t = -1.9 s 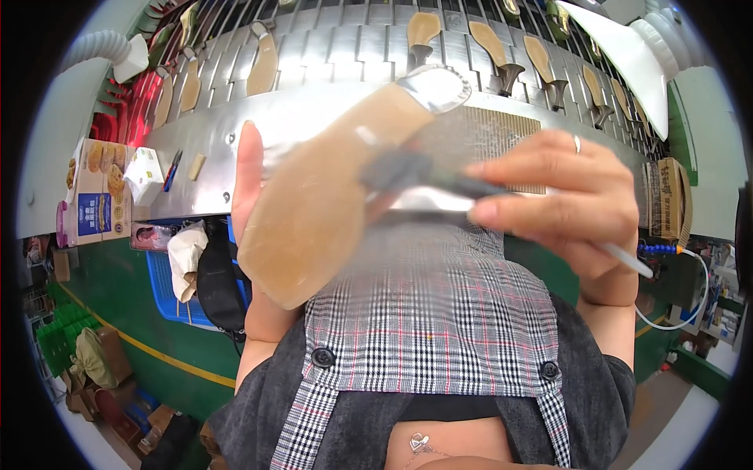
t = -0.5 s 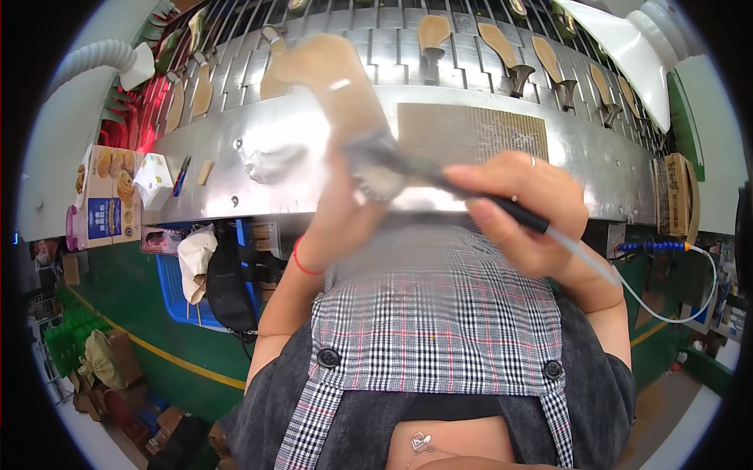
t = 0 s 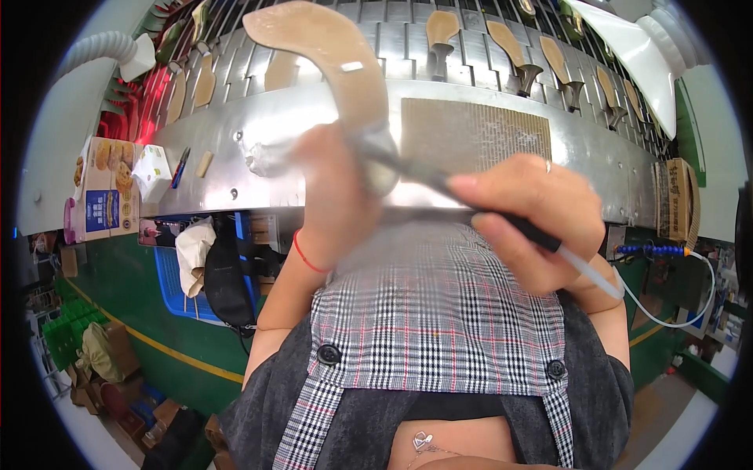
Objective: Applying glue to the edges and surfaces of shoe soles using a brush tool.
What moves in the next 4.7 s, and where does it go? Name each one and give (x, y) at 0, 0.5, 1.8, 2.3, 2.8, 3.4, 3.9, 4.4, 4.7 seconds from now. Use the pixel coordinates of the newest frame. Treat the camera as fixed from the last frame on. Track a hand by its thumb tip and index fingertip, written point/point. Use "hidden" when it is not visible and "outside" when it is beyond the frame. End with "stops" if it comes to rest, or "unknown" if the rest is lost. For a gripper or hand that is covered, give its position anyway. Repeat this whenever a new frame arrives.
black glue brush with feed tube: (453, 190) (455, 237) (498, 180) (545, 149) (535, 115) (513, 116) (410, 119) (377, 177) (371, 210)
tan high-heel shoe sole: (353, 80) (362, 97) (364, 143) (356, 101) (378, 33) stops
tan high-heel shoe sole: (281, 68) (281, 68) (281, 68) (281, 68) (281, 68) (298, 83) (337, 96) (299, 106) (296, 103)
left hand: (370, 172)/(359, 128) (392, 175)/(356, 130) (341, 204)/(327, 153) (349, 157)/(333, 115) (336, 68)/(325, 57) (289, 70)/(308, 48) (326, 92)/(329, 54) (269, 105)/(259, 49) (243, 91)/(292, 39)
right hand: (479, 223)/(466, 189) (492, 261)/(463, 235) (524, 222)/(509, 199) (573, 187)/(562, 154) (552, 131)/(542, 114) (551, 117)/(522, 107) (421, 149)/(415, 110) (401, 225)/(384, 186) (409, 238)/(381, 207)

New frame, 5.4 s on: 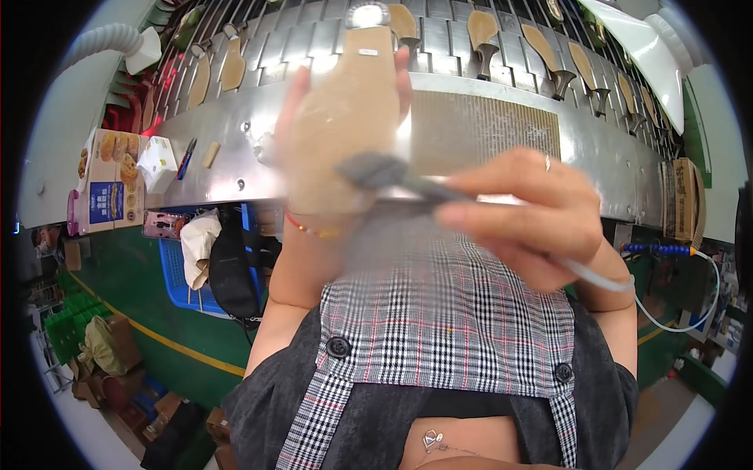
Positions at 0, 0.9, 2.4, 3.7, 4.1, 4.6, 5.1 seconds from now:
black glue brush with feed tube: (447, 195) (516, 166) (506, 130) (495, 197) (494, 209) (518, 144) (516, 124)
tan high-heel shoe sole: (351, 117) (361, 157) (366, 99) (412, 117) (397, 119) (387, 123) (386, 95)
left hand: (303, 70)/(389, 54) (284, 88)/(392, 75) (392, 169)/(391, 98) (386, 181)/(376, 142) (379, 178)/(377, 143) (363, 180)/(357, 135) (367, 154)/(362, 111)
right hand: (480, 233)/(458, 217) (556, 214)/(535, 208) (536, 155)/(512, 134) (530, 251)/(514, 238) (524, 247)/(503, 233) (541, 207)/(529, 189) (542, 164)/(536, 139)

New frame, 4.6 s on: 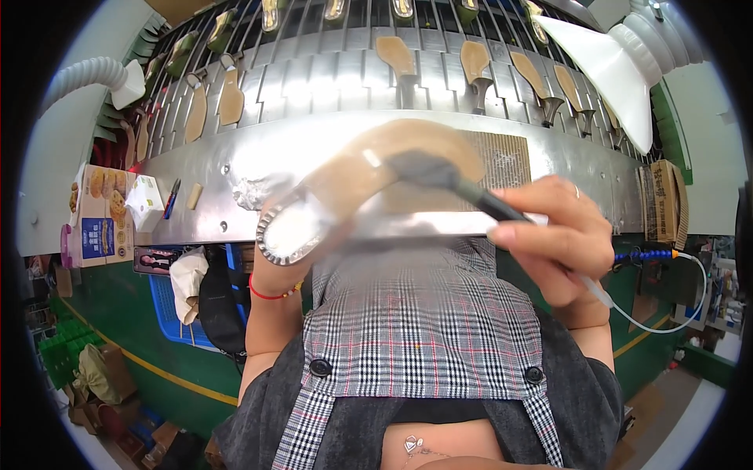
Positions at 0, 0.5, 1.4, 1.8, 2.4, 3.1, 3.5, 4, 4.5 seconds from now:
black glue brush with feed tube: (485, 201) (486, 172) (472, 189) (461, 165) (346, 180) (299, 309) (312, 286) (335, 314) (352, 314)
tan high-heel shoe sole: (359, 174) (357, 144) (320, 58) stops
tan high-heel shoe sole: (231, 96) (231, 96) (246, 99) (246, 73) (297, 163) (252, 171) (264, 165) (275, 185) (287, 196)
left hand: (338, 231)/(330, 189) (341, 205)/(334, 162) (246, 104)/(228, 108) (230, 73)/(251, 62) (262, 158)/(312, 135) (199, 173)/(222, 115) (207, 154)/(242, 113) (224, 144)/(284, 110) (242, 144)/(331, 132)
right hand: (509, 260)/(494, 250) (513, 210)/(506, 189) (467, 221)/(459, 202) (464, 197)/(463, 167) (365, 202)/(350, 166) (337, 327)/(303, 315) (347, 311)/(318, 295) (367, 336)/(332, 324) (389, 329)/(352, 331)

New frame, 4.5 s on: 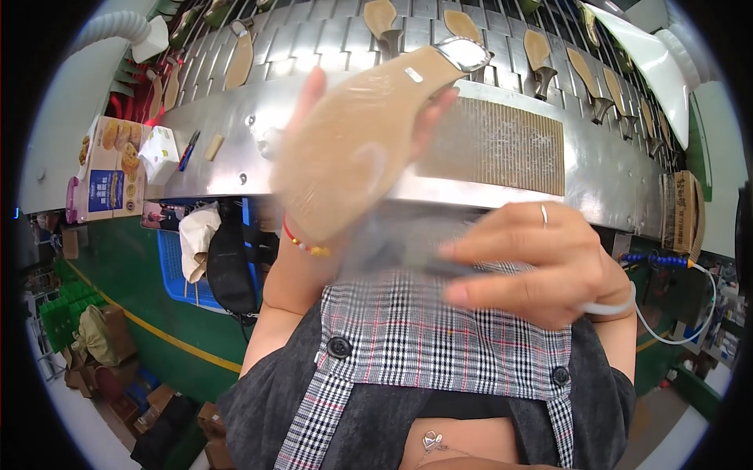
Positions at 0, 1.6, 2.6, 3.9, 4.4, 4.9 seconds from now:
black glue brush with feed tube: (453, 266) (556, 111) (506, 159) (546, 164) (567, 155) (536, 141)
tan high-heel shoe sole: (359, 135) (362, 145) (382, 47) (440, 95) (419, 94) (389, 49)
left hand: (318, 68)/(424, 73) (262, 100)/(390, 90) (407, 132)/(394, 84) (416, 178)/(404, 110) (386, 169)/(373, 98) (410, 141)/(389, 86)
right hand: (489, 285)/(460, 284) (607, 170)/(583, 128) (529, 184)/(517, 146) (568, 202)/(558, 193) (592, 185)/(584, 162) (560, 152)/(538, 132)

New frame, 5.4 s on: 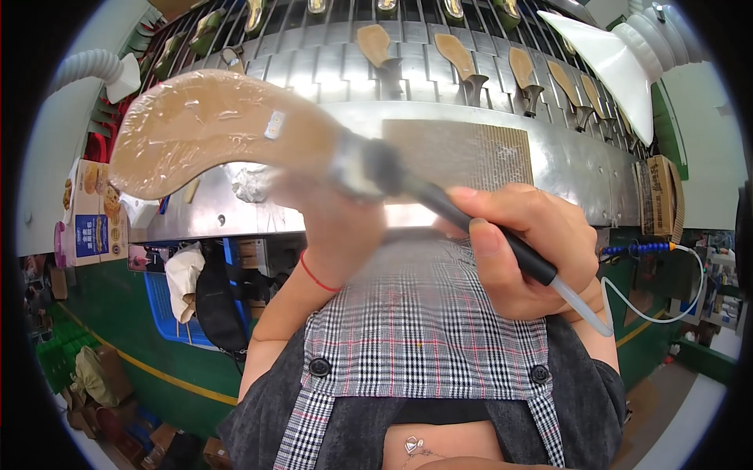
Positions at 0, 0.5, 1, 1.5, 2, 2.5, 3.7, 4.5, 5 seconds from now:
black glue brush with feed tube: (459, 216) (429, 214) (426, 224) (456, 182) (443, 174) (420, 151) (499, 106) (380, 170) (333, 260)
tan high-heel shoe sole: (265, 132) (262, 130) (281, 118) (316, 101) (333, 93) (326, 81) (334, 49) stops
tan high-heel shoe sole: (234, 62) (234, 62) (234, 62) (234, 62) (234, 62) (234, 62) (250, 45) (288, 139) (262, 138)
left hand: (362, 183)/(317, 146) (374, 184)/(317, 145) (369, 199)/(331, 152) (360, 192)/(325, 142) (364, 183)/(351, 133) (360, 171)/(344, 122) (258, 40)/(260, 39) (274, 120)/(273, 74) (200, 145)/(202, 89)
right hand: (462, 228)/(460, 196) (439, 236)/(436, 199) (464, 257)/(447, 232) (496, 229)/(473, 191) (476, 204)/(454, 165) (461, 170)/(433, 146) (544, 117)/(514, 97) (415, 191)/(393, 151) (373, 284)/(338, 256)

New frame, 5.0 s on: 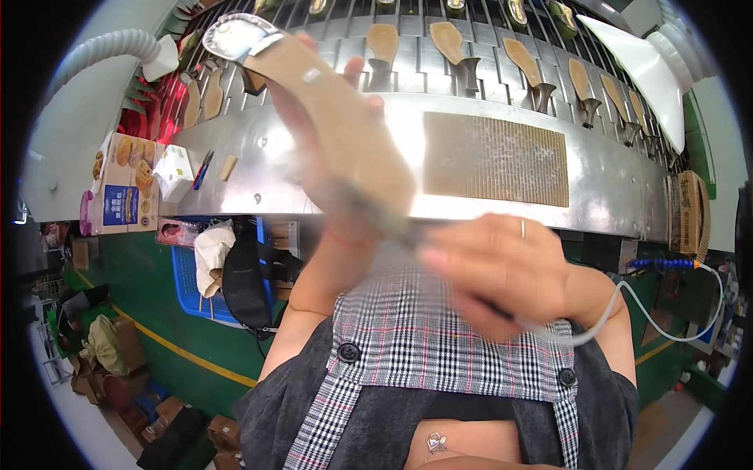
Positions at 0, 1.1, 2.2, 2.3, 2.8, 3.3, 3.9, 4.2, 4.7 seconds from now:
black glue brush with feed tube: (418, 244) (437, 264) (498, 192) (508, 231) (537, 175) (511, 149) (470, 189) (471, 206) (482, 223)
tan high-heel shoe sole: (335, 117) (345, 139) (353, 184) (355, 189) (362, 195) (340, 151) (350, 86) (386, 100) (416, 149)
left hand: (270, 116)/(277, 59) (300, 95)/(374, 74) (275, 111)/(391, 104) (271, 115)/(387, 109) (271, 129)/(398, 120) (338, 178)/(370, 136) (403, 169)/(393, 131) (404, 165)/(380, 138) (404, 204)/(402, 162)
right hand: (450, 272)/(432, 240) (470, 272)/(442, 256) (549, 264)/(523, 242) (558, 266)/(530, 243) (579, 215)/(553, 202) (551, 174)/(525, 152) (502, 220)/(485, 186) (516, 248)/(487, 223) (513, 276)/(501, 257)

